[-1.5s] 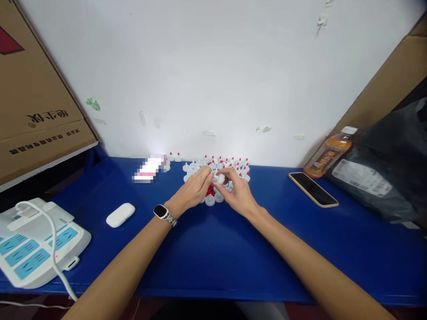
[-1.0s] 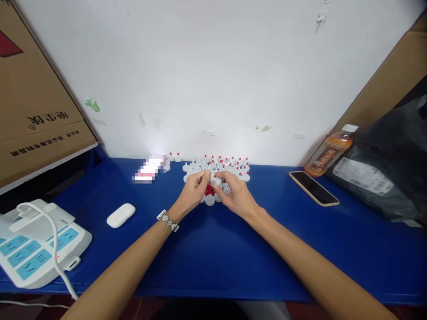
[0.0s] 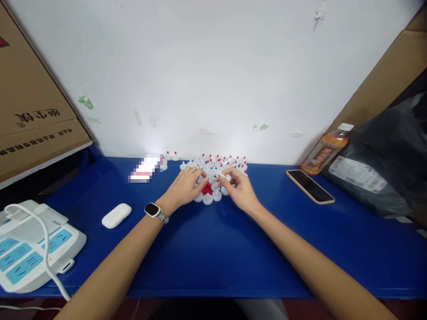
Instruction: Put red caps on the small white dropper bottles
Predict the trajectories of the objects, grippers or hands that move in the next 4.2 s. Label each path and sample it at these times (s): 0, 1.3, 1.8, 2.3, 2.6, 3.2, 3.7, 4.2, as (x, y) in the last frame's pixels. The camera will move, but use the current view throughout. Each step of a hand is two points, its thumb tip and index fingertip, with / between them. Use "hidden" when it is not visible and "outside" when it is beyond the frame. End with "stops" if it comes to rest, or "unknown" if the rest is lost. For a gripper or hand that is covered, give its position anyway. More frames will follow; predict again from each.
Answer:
white dropper nozzle: (175, 157) (173, 158) (175, 152) (213, 175) (221, 180) (214, 180) (232, 175) (200, 166)
left hand: (208, 178)/(205, 181) (175, 188)/(174, 194) (173, 180)/(175, 187) (211, 174)/(206, 183) (217, 176)/(211, 185) (204, 163)/(201, 179) (210, 180)/(208, 180) (186, 182)/(183, 190)
right hand: (219, 177)/(220, 178) (175, 157)/(178, 153) (174, 152)/(175, 153) (212, 181)/(211, 180) (217, 185)/(216, 179) (214, 185)/(213, 178) (227, 175)/(226, 174) (199, 165)/(198, 165)

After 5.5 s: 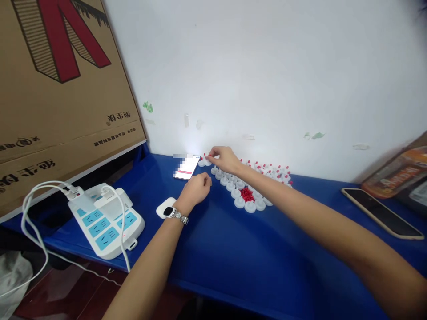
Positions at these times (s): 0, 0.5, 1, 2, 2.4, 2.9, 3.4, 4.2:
white dropper nozzle: (207, 162) (255, 180) (263, 186) (253, 176) hidden hidden hidden hidden
white dropper nozzle: hidden (203, 162) (203, 162) (203, 162) (203, 162) (203, 162) (201, 162) (263, 184)
left hand: (211, 179)/(211, 186) (254, 179)/(246, 186) (262, 179)/(254, 187) (233, 181)/(229, 187) (228, 186)/(221, 196) (220, 186)/(215, 194) (219, 185)/(215, 193) (259, 183)/(251, 187)
right hand: (208, 157)/(210, 160) (256, 182)/(252, 179) (261, 189)/(259, 179) (254, 175)/(253, 175) (221, 158)/(219, 159) (212, 162)/(214, 163) (203, 161)/(202, 160) (260, 186)/(256, 183)

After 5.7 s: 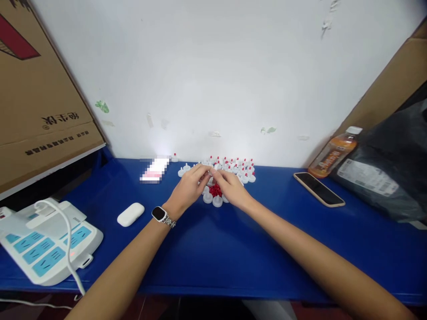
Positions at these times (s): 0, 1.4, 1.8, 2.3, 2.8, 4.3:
white dropper nozzle: (175, 158) (175, 160) (177, 153) (216, 188) (225, 186) hidden
left hand: (210, 176)/(214, 174) (189, 184)/(185, 192) (183, 177)/(183, 186) (213, 185)/(208, 191) (220, 177)/(214, 187) (190, 189)/(190, 193)
right hand: (211, 169)/(215, 183) (174, 159)/(180, 153) (176, 154)/(177, 154) (213, 189)/(211, 188) (220, 188)/(218, 180) (183, 158)/(182, 159)

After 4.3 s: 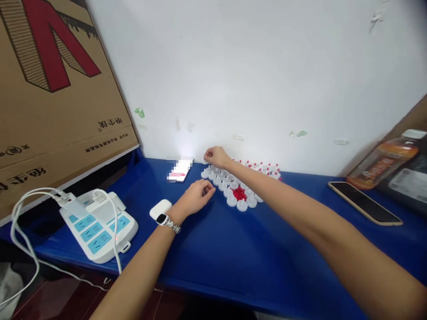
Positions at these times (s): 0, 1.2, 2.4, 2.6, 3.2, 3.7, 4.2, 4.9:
bunch of white dropper nozzles: (215, 176) (208, 168) (204, 165) (207, 164) (206, 165) (211, 168) stops
white dropper nozzle with red cap: hidden hidden (222, 167) (230, 161) (225, 162) (234, 163) hidden hidden
white dropper nozzle: hidden hidden hidden hidden hidden (243, 168) (232, 175) (229, 172)
left hand: (215, 190)/(214, 194) (217, 174)/(217, 169) (216, 172)/(220, 165) (219, 174)/(222, 167) (221, 179)/(224, 172) (230, 179)/(227, 178) (226, 177)/(223, 182) (227, 169)/(224, 173)
right hand: (207, 159)/(205, 160) (213, 164)/(210, 163) (222, 165)/(223, 166) (230, 160)/(228, 159) (226, 159)/(224, 161) (241, 165)/(239, 166) (229, 172)/(229, 172) (237, 160)/(237, 160)

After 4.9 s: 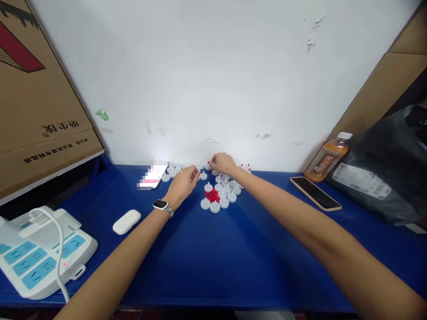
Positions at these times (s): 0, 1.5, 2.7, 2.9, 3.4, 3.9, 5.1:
white dropper nozzle: hidden (223, 193) (218, 178) (211, 177) (202, 175) hidden hidden
white dropper nozzle: (205, 204) hidden (206, 204) (204, 206) (195, 192) (199, 176) hidden
white dropper nozzle: hidden hidden hidden hidden (210, 180) (205, 173) hidden
white dropper nozzle: (215, 207) (215, 207) (215, 207) (215, 207) (215, 207) (215, 207) (196, 196)
left hand: (200, 173)/(198, 177) (218, 188)/(215, 195) (212, 206)/(206, 200) (210, 204)/(207, 204) (195, 189)/(196, 190) (199, 174)/(202, 173) (199, 194)/(197, 195)
right hand: (212, 164)/(213, 164) (219, 198)/(218, 188) (219, 176)/(219, 177) (213, 174)/(212, 175) (211, 176)/(209, 177) (207, 171)/(205, 168) (210, 180)/(210, 182)

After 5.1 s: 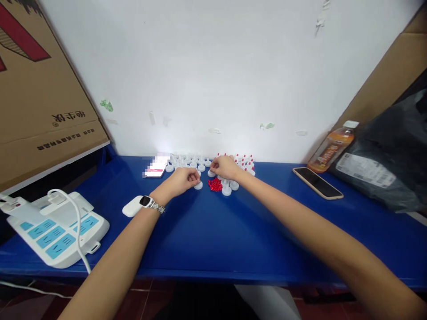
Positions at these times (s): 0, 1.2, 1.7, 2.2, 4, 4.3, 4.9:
white dropper nozzle: (198, 184) (191, 173) hidden hidden hidden hidden hidden
white dropper nozzle: hidden (225, 183) (224, 182) (210, 175) hidden hidden hidden
left hand: (201, 181)/(200, 183) (199, 171)/(199, 174) (209, 176)/(208, 179) (202, 173)/(201, 177) (211, 162)/(211, 177) (215, 175)/(215, 177) (216, 176)/(218, 179)
right hand: (212, 169)/(212, 172) (213, 167)/(211, 168) (223, 178)/(222, 177) (211, 170)/(209, 172) (234, 170)/(228, 172) (229, 173)/(228, 180) (228, 178)/(226, 180)

